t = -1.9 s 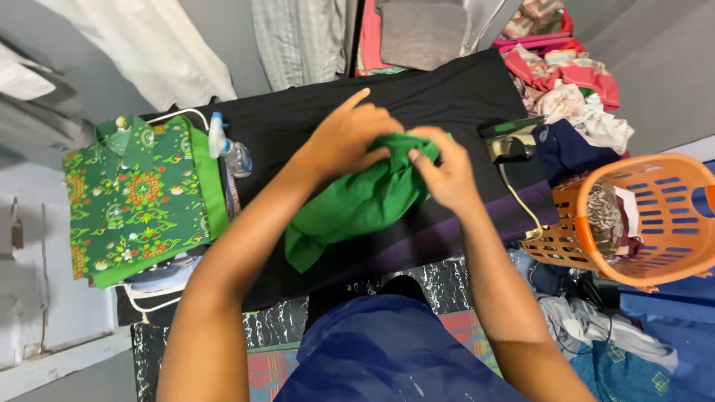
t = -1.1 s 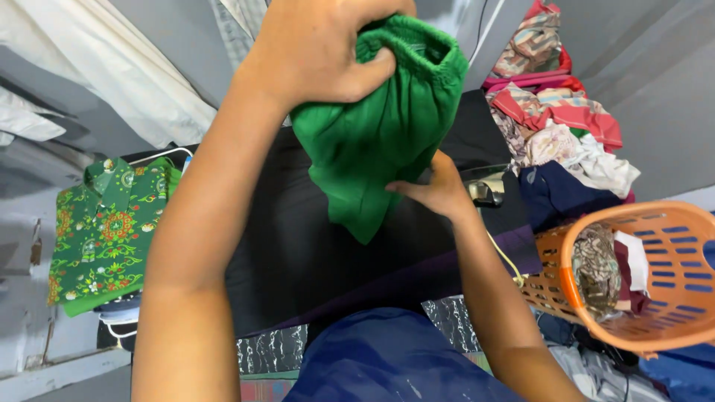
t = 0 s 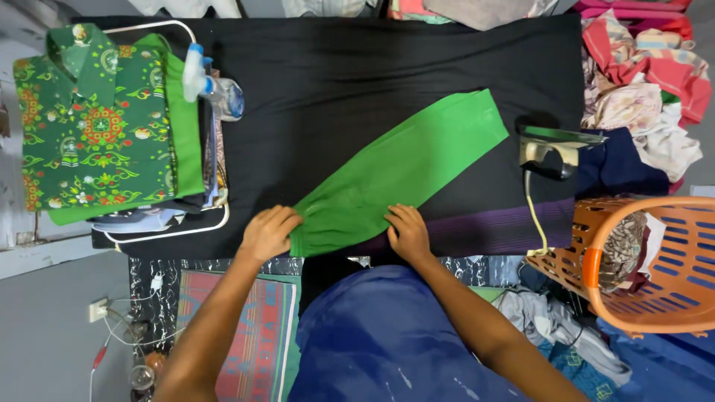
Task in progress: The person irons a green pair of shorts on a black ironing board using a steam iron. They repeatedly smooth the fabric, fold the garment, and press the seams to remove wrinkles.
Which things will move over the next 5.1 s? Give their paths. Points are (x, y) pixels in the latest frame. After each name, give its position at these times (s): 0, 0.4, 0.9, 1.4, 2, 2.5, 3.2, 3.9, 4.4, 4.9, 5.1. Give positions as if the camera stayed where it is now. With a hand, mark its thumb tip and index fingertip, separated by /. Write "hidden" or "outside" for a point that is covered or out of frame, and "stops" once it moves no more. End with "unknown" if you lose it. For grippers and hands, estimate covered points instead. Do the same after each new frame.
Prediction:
green shorts: (397, 173) (389, 180) (395, 184) (373, 185) (362, 189) (369, 188) (335, 200) (314, 209) (349, 188) (358, 187) (376, 183)
left hand: (286, 230)/(300, 221) (284, 253)/(284, 225) (300, 221)/(292, 219) (282, 206)/(263, 205) (261, 226)/(241, 229) (326, 217)/(304, 210) (189, 281)/(190, 284) (115, 293)/(114, 290) (257, 235)/(243, 221) (323, 199)/(296, 186) (393, 145)/(386, 128)
right hand: (391, 224)/(385, 215) (405, 232)/(404, 211) (364, 245)/(371, 247) (361, 246)/(363, 250) (478, 171)/(495, 171) (453, 169)/(460, 172) (362, 240)/(352, 220) (427, 201)/(433, 188) (425, 206)/(432, 192) (464, 176)/(476, 164) (470, 157)/(482, 147)

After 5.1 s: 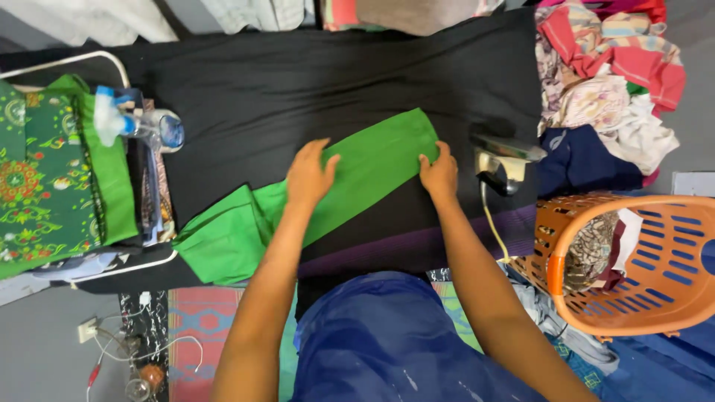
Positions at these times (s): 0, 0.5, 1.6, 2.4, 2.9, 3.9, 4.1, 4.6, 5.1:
green shorts: (333, 192) (306, 194) (329, 179) (312, 187) (324, 189) (335, 194) (334, 190) (334, 193) (326, 194)
left hand: (335, 159)/(327, 141) (409, 141)/(407, 136) (431, 117)/(427, 117) (407, 130)/(403, 117) (286, 174)/(281, 167) (280, 180)/(269, 176) (273, 182)/(259, 180) (272, 187)/(259, 182) (268, 167)/(253, 165)
right hand: (424, 157)/(437, 145) (429, 178)/(435, 173) (437, 168)/(436, 172) (452, 167)/(443, 175) (359, 224)/(356, 223) (313, 241)/(318, 244) (309, 247)/(317, 248) (312, 251)/(319, 250) (384, 238)/(383, 236)

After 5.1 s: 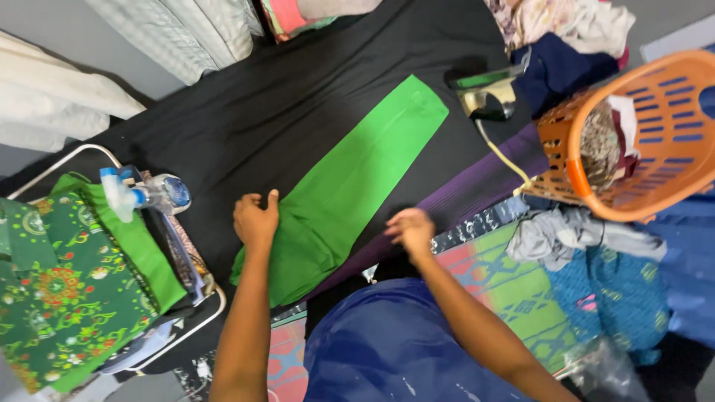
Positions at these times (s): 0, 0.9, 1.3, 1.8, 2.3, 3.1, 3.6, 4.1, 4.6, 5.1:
steam iron: (488, 93) (447, 102) (424, 114) (428, 115) (428, 112) (437, 115) (426, 120) (415, 127) (400, 131) (383, 138)
left hand: (275, 194)/(260, 198) (380, 184)/(344, 163) (380, 181)/(344, 159) (381, 178)/(344, 155) (399, 157)/(370, 130) (399, 159)/(370, 130) (399, 158)/(369, 131) (384, 183)/(351, 162) (372, 187)/(337, 166) (370, 188)/(333, 164)
right hand: (403, 218)/(402, 217) (445, 100)/(457, 96) (411, 105)/(426, 103) (419, 105)/(435, 103) (421, 102)/(437, 98) (427, 107)/(441, 104) (418, 116)/(430, 112) (406, 123)/(416, 119) (391, 125)/(404, 121) (373, 133)/(387, 128)

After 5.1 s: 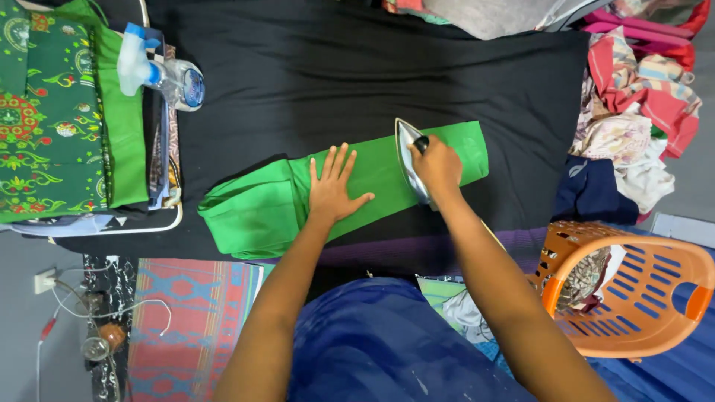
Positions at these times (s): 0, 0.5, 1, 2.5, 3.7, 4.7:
steam iron: (416, 161) (396, 164) (404, 163) (449, 153) (447, 159) (408, 190)
left hand: (373, 197)/(354, 153) (370, 201)/(353, 152) (367, 207)/(352, 153) (369, 205)/(354, 152) (367, 210)/(353, 153) (362, 231)/(343, 200)
right hand: (410, 149)/(425, 153) (394, 153)/(410, 158) (402, 152)/(416, 158) (453, 139)/(466, 149) (452, 141)/(467, 148) (398, 194)/(418, 188)

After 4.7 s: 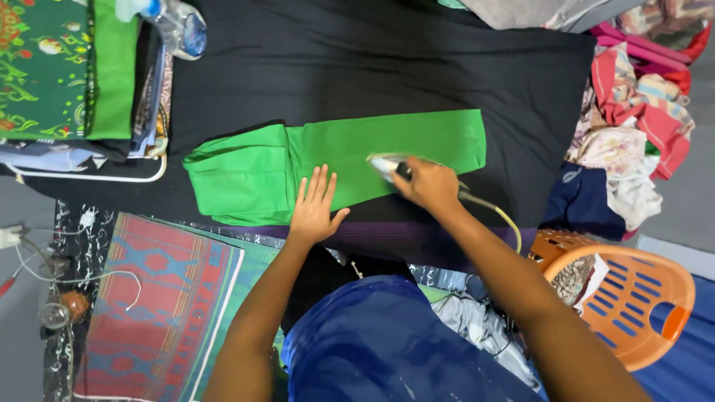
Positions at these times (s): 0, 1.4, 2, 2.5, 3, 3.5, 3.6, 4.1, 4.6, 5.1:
green shorts: (338, 160) (338, 160) (338, 160) (318, 163) (320, 161) (327, 154) (330, 153) (329, 151) (321, 152) (319, 173)
steam iron: (402, 171) (365, 161) (337, 178) (326, 198) (312, 212) (321, 202) (324, 201) (348, 190) (347, 174) (334, 154)
left hand: (349, 209)/(335, 174) (333, 228)/(320, 202) (235, 214)/(235, 220) (230, 218)/(234, 223) (256, 221)/(254, 228) (258, 216)/(257, 223) (259, 214)/(257, 222) (254, 215)/(251, 221) (257, 144)/(241, 130) (260, 133)/(255, 129)
right hand: (391, 174)/(412, 171) (353, 165)/(371, 160) (322, 187)/(335, 176) (311, 220)/(316, 203) (289, 240)/(296, 223) (288, 228)/(296, 215) (289, 227)/(298, 214) (336, 201)/(343, 189) (331, 180)/(341, 170) (316, 157)/(327, 148)

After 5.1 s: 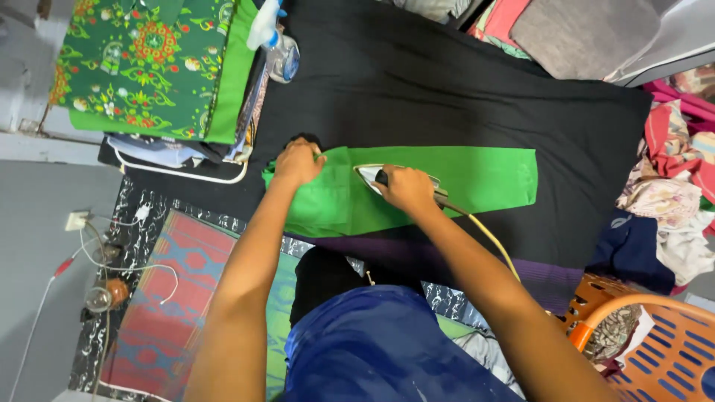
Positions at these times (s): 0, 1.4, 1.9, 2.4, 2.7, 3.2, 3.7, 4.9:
green shorts: (374, 199) (378, 195) (380, 197) (384, 192) (388, 192) stops
steam iron: (393, 183) (372, 156) (385, 166) (405, 172) (416, 164) (430, 173) (456, 182) (501, 190)
left hand: (324, 158)/(318, 154) (318, 146)/(312, 148) (320, 148)/(315, 150) (321, 148)/(314, 151) (321, 150)/(313, 152) (363, 150)/(365, 129) (401, 214)/(402, 156) (400, 217)/(401, 157)
right hand: (377, 184)/(387, 177) (359, 160)/(376, 157) (372, 168)/(385, 166) (395, 173)/(410, 172) (407, 166)/(421, 168) (425, 170)/(437, 173) (454, 172)/(466, 178) (507, 173)/(520, 185)

